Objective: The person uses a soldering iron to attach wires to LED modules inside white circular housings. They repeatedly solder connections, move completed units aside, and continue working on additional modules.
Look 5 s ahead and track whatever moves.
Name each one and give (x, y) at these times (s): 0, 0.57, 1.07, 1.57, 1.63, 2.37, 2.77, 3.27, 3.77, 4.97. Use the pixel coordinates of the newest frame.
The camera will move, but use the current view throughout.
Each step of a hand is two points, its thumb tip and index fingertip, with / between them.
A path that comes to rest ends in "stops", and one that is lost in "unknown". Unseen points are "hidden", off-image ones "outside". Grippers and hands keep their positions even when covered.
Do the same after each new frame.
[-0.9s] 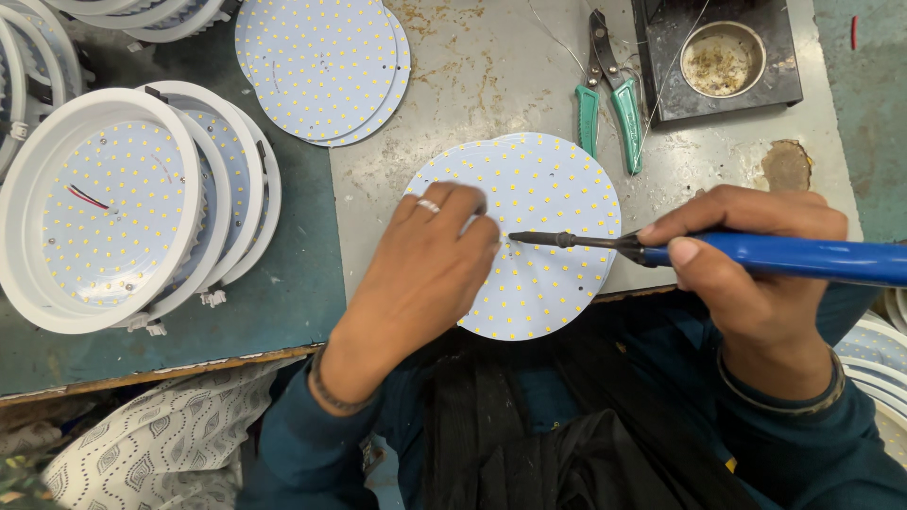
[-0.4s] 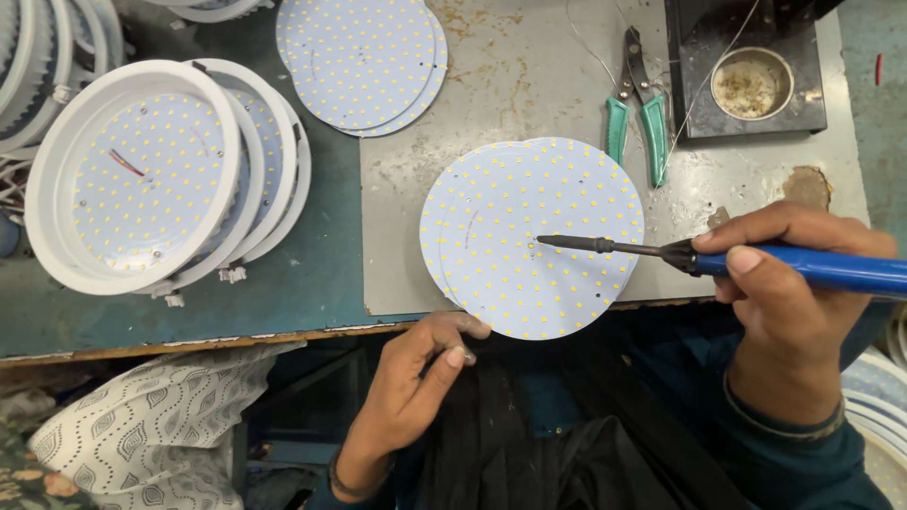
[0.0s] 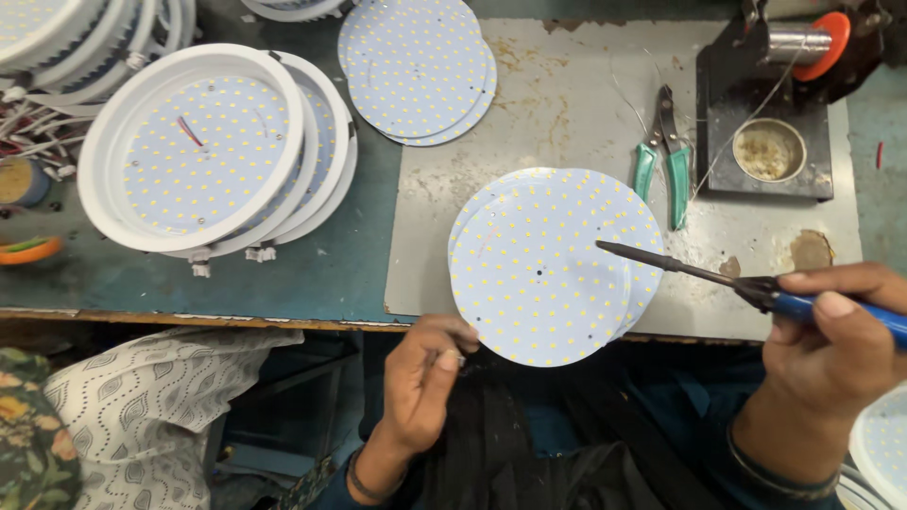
blue-handled soldering iron: (787, 302) (851, 314) (759, 271) (737, 277) (745, 283) (798, 345) (788, 358) (778, 357) stops
round white LED board: (540, 271) (476, 249) (431, 61) (472, 68) stops
round white LED board: hidden (594, 265) (594, 265) (577, 293) (587, 300) (601, 303) stops
left hand: (465, 356)/(470, 358) (356, 284)/(361, 286) (404, 86)/(397, 90) (497, 270)/(496, 269) (510, 285)/(507, 282) (581, 297)/(572, 299) (587, 299)/(573, 306) (587, 303)/(573, 307) (587, 300)/(574, 304) (569, 307)/(568, 303)
right hand: (842, 309)/(809, 308) outside/(876, 322) (801, 272)/(758, 268) (784, 277)/(739, 271) (798, 281)/(753, 277) (859, 352)/(829, 354) (826, 373)/(792, 349) (803, 369)/(778, 340) (787, 365)/(770, 333) (820, 368)/(791, 340)

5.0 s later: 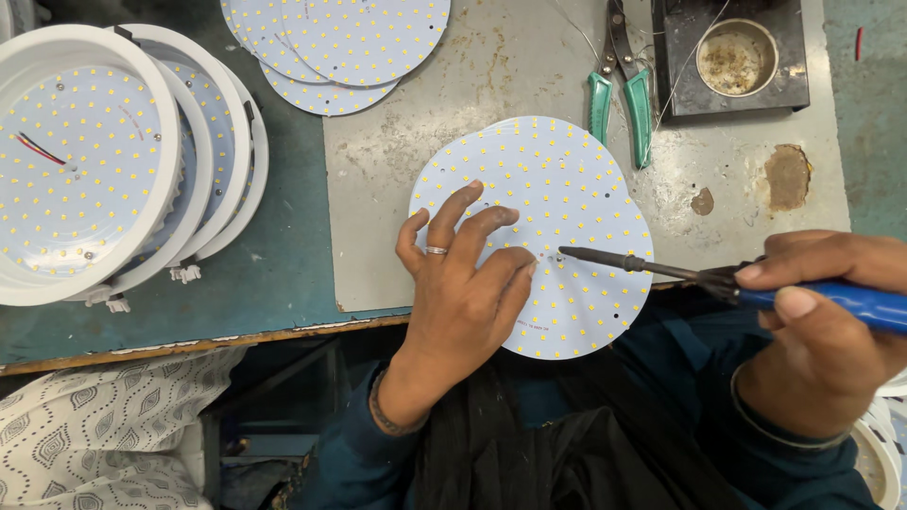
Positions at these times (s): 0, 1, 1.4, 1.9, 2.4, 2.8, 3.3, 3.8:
blue-handled soldering iron: (751, 290) (735, 289) (746, 287) (785, 262) (788, 236) (762, 241) (689, 241) (677, 246)
round white LED board: (557, 262) (557, 262) (557, 262) (529, 295) (276, 33) (310, 56) stops
left hand: (527, 271)/(525, 267) (527, 262)/(525, 263) (506, 267)/(501, 260) (467, 381)/(472, 377) (313, 64)/(309, 62) (479, 231)/(478, 221) (469, 239)/(478, 210) (428, 234)/(440, 198)
right hand: (793, 304)/(762, 273) (743, 297)/(721, 262) (772, 294)/(745, 265) (866, 276)/(819, 276) (848, 241)/(823, 250) (824, 242)/(786, 255) (708, 240)/(686, 229) (685, 240)/(672, 226)

